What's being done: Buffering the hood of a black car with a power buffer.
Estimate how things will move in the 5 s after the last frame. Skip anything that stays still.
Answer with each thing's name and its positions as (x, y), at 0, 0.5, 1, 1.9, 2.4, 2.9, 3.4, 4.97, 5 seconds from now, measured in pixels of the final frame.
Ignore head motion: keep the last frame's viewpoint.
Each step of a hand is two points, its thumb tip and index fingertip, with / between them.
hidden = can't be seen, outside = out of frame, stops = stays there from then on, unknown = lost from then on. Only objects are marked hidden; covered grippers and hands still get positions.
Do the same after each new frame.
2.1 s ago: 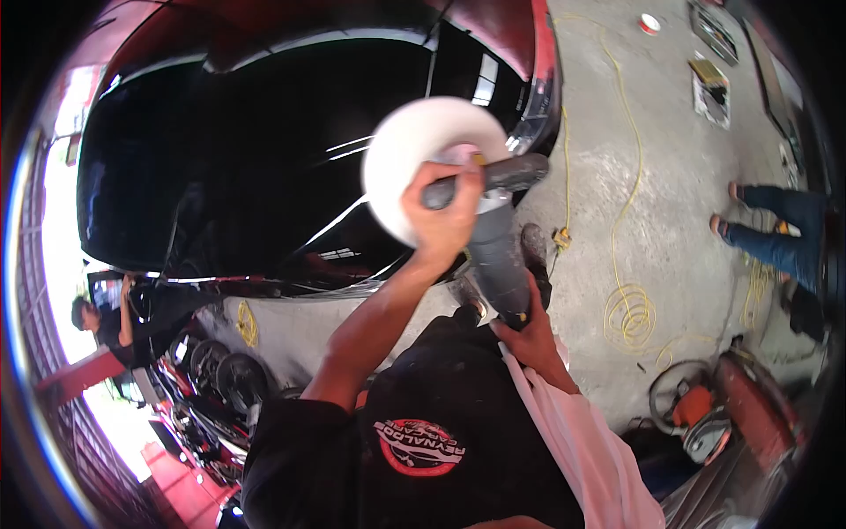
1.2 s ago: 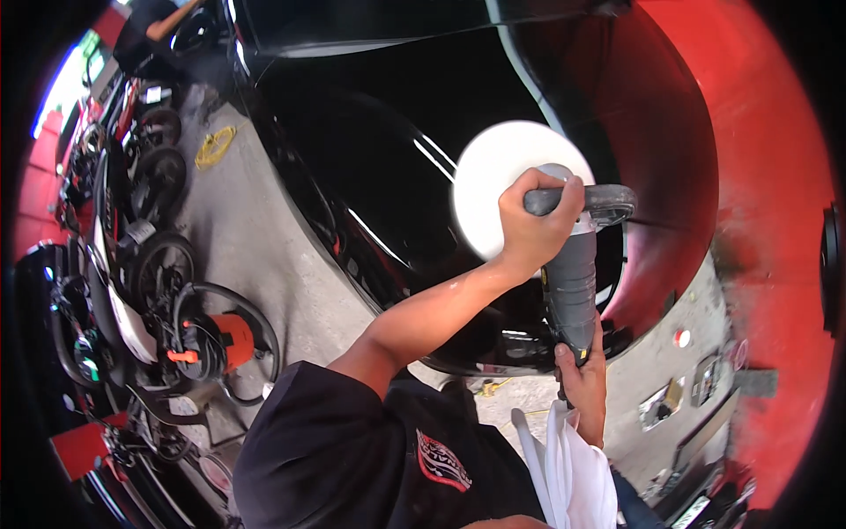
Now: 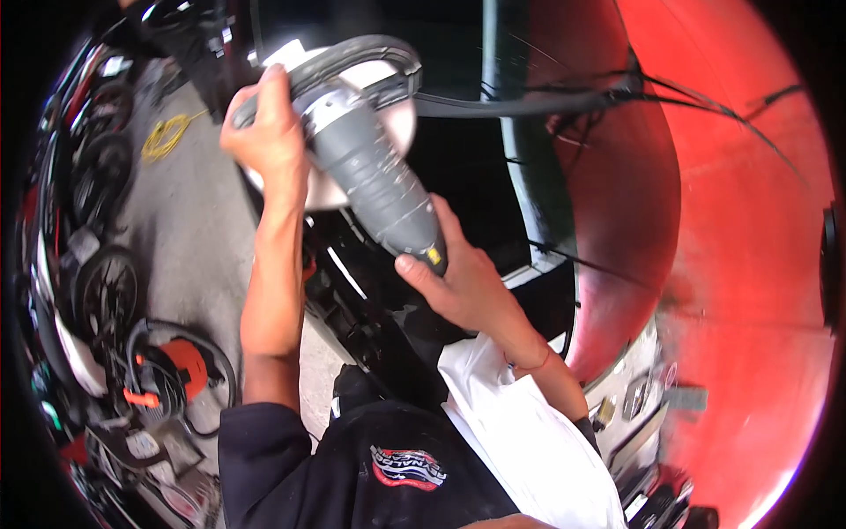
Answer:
gray power buffer with white pad: (346, 139) (558, 199) (635, 186) (643, 338) (600, 406) (616, 370) (631, 289) (602, 308) (603, 314)
left hand: (280, 69)/(287, 90) (581, 134)/(568, 145) (663, 135)/(649, 141) (681, 318)/(669, 316) (636, 407)/(631, 390) (660, 355)/(647, 354) (676, 247)/(664, 248) (634, 239)/(624, 244) (636, 247)/(626, 251)
right hand: (407, 263)/(444, 199) (548, 306)/(571, 275) (632, 241)/(629, 239) (621, 377)/(612, 376) (574, 434)/(557, 432) (576, 409)/(576, 408) (601, 342)/(606, 337) (550, 379)/(569, 354) (551, 383)/(570, 358)

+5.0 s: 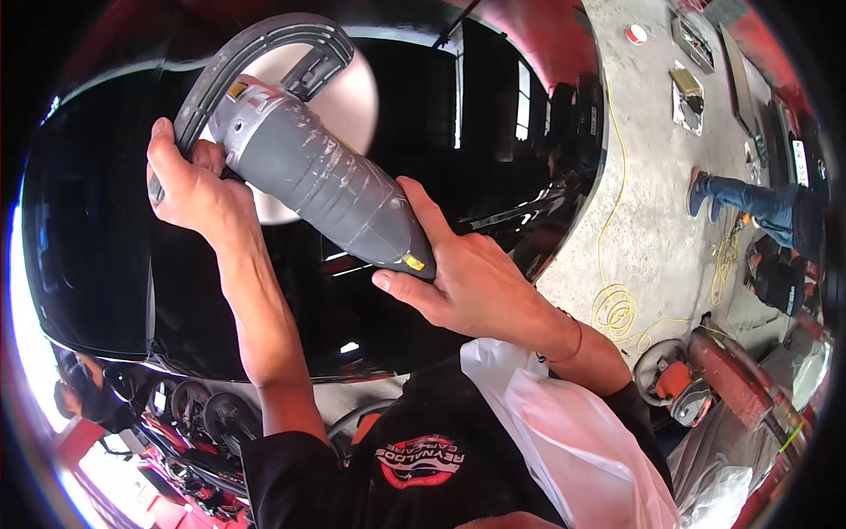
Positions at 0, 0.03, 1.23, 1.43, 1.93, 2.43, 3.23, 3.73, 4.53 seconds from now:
gray power buffer with white pad: (291, 148) (306, 146) (610, 199) (606, 208) (556, 207) (401, 247) (176, 322) (208, 239) (588, 180)
left hand: (160, 125)/(181, 125) (169, 118)/(190, 120) (665, 163)/(652, 167) (669, 195)/(653, 193) (614, 231)/(593, 229) (362, 297)/(353, 306) (130, 354)/(138, 345) (120, 226)/(124, 218) (579, 89)/(565, 105)
right hand: (386, 282)/(418, 185) (397, 282)/(429, 184) (590, 298)/(604, 261) (587, 310)/(597, 282) (586, 327)/(604, 278) (544, 333)/(553, 252) (281, 364)/(257, 279) (307, 343)/(326, 241) (578, 300)/(597, 242)

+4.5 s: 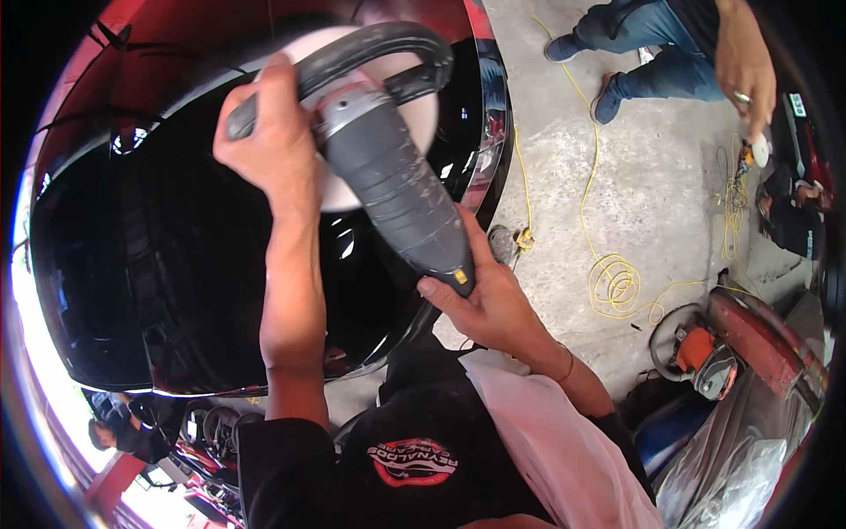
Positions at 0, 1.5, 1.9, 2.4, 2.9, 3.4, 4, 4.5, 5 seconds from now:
gray power buffer with white pad: (366, 143) (335, 406) (375, 381) (437, 306) (377, 319) (273, 333) (252, 326) (217, 337) (308, 276)
left hand: (285, 66)/(291, 86) (329, 448)/(314, 429) (380, 436)/(372, 421) (475, 349)/(471, 339) (380, 383)/(364, 368) (199, 374)/(203, 350) (168, 364)/(190, 358) (150, 364)/(167, 365) (206, 288)/(217, 274)
right hand: (425, 285)/(464, 208) (405, 442)/(408, 406) (430, 438)/(437, 397) (459, 402)/(480, 354) (451, 403)/(467, 348) (393, 400)/(376, 329) (377, 397)/(348, 322) (305, 404)/(287, 332) (394, 389)/(414, 306)

